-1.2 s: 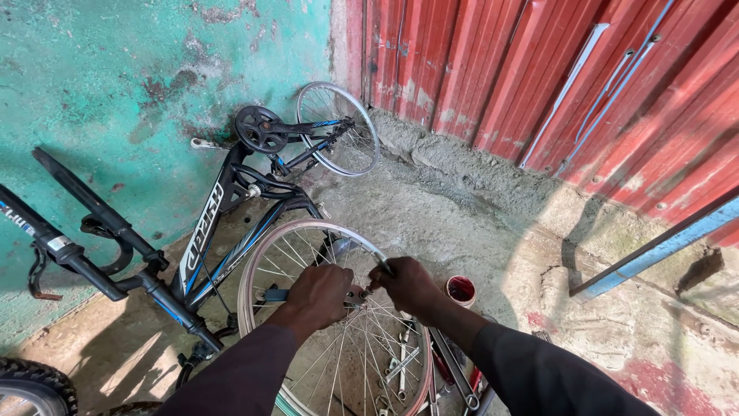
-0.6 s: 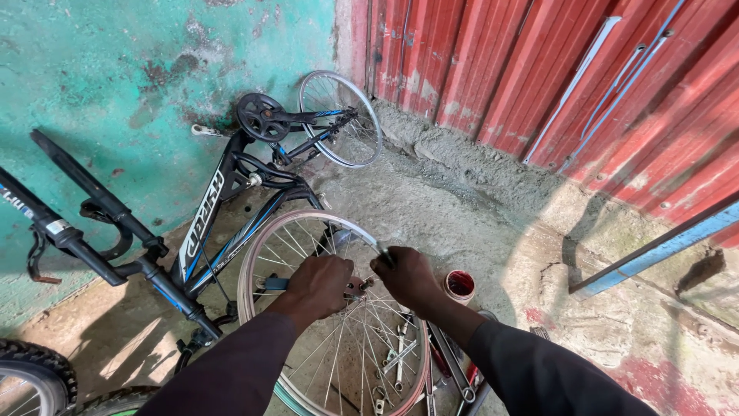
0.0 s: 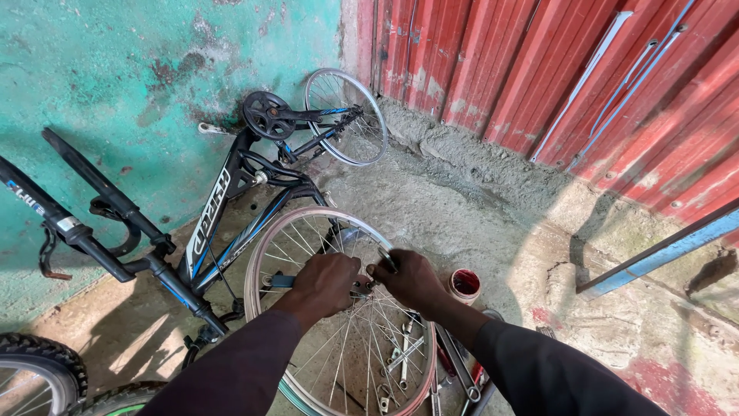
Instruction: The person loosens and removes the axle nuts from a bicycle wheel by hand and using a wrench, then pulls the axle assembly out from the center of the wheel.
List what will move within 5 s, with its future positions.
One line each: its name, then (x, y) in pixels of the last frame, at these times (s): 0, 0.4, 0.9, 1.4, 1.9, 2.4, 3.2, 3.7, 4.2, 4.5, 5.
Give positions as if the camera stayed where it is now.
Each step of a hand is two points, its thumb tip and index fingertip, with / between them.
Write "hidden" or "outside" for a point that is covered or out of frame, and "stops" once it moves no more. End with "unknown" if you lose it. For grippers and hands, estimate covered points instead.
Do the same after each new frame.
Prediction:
silver spoked bicycle wheel without tire: (341, 312) (346, 311) (344, 312) (344, 312) (339, 317) (334, 311) (351, 283) (360, 277) (361, 269) (362, 275) (341, 237)
small silver open-end wrench: (390, 262) (386, 271) (379, 280) (379, 277) (435, 239) (436, 241) (439, 245) (448, 239) (451, 232) (453, 234) (425, 259)
left hand: (345, 291)/(348, 276) (350, 289)/(355, 272) (346, 292)/(354, 274) (348, 292)/(355, 273) (343, 300)/(351, 279) (342, 291)/(339, 267) (337, 267)/(335, 253) (338, 263)/(335, 238) (343, 251)/(354, 206) (348, 258)/(359, 230) (340, 240)/(341, 225)
right hand: (366, 270)/(379, 278) (374, 284)/(370, 276) (378, 287)/(376, 279) (382, 284)/(377, 277) (432, 233)/(410, 243) (459, 243)/(458, 256) (440, 227)/(443, 238) (449, 222)/(452, 233) (454, 215)/(458, 227) (455, 213)/(457, 227) (422, 249)/(415, 245)

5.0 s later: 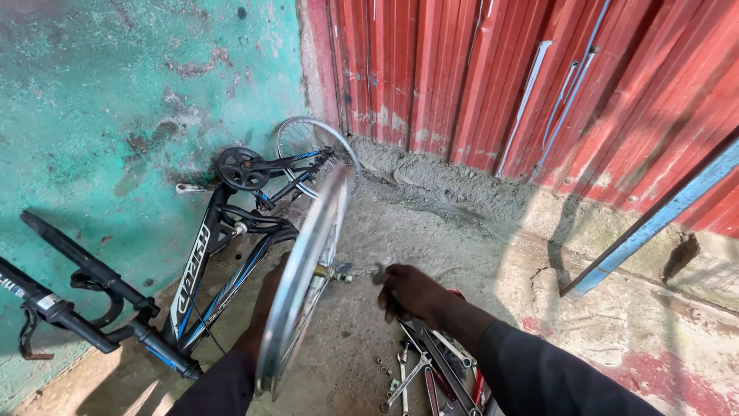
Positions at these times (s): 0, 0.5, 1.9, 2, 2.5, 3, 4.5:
silver spoked bicycle wheel without tire: (307, 278) (296, 271) (295, 272) (292, 276) (306, 281) (321, 299) (318, 286)
small silver open-end wrench: (389, 289) (356, 311) (355, 305) (366, 282) (398, 327) hidden (341, 380)
left hand: (306, 282)/(307, 267) (301, 277)/(302, 270) (316, 260)/(326, 265) (311, 265)/(317, 268) (309, 277)/(310, 273) (318, 303)/(315, 276) (314, 325)/(314, 317)
right hand: (384, 279)/(380, 276) (352, 285)/(343, 293) (351, 266)/(341, 285) (347, 274)/(356, 285) (398, 339)/(407, 343) (360, 275)/(357, 301) (349, 275)/(349, 295)

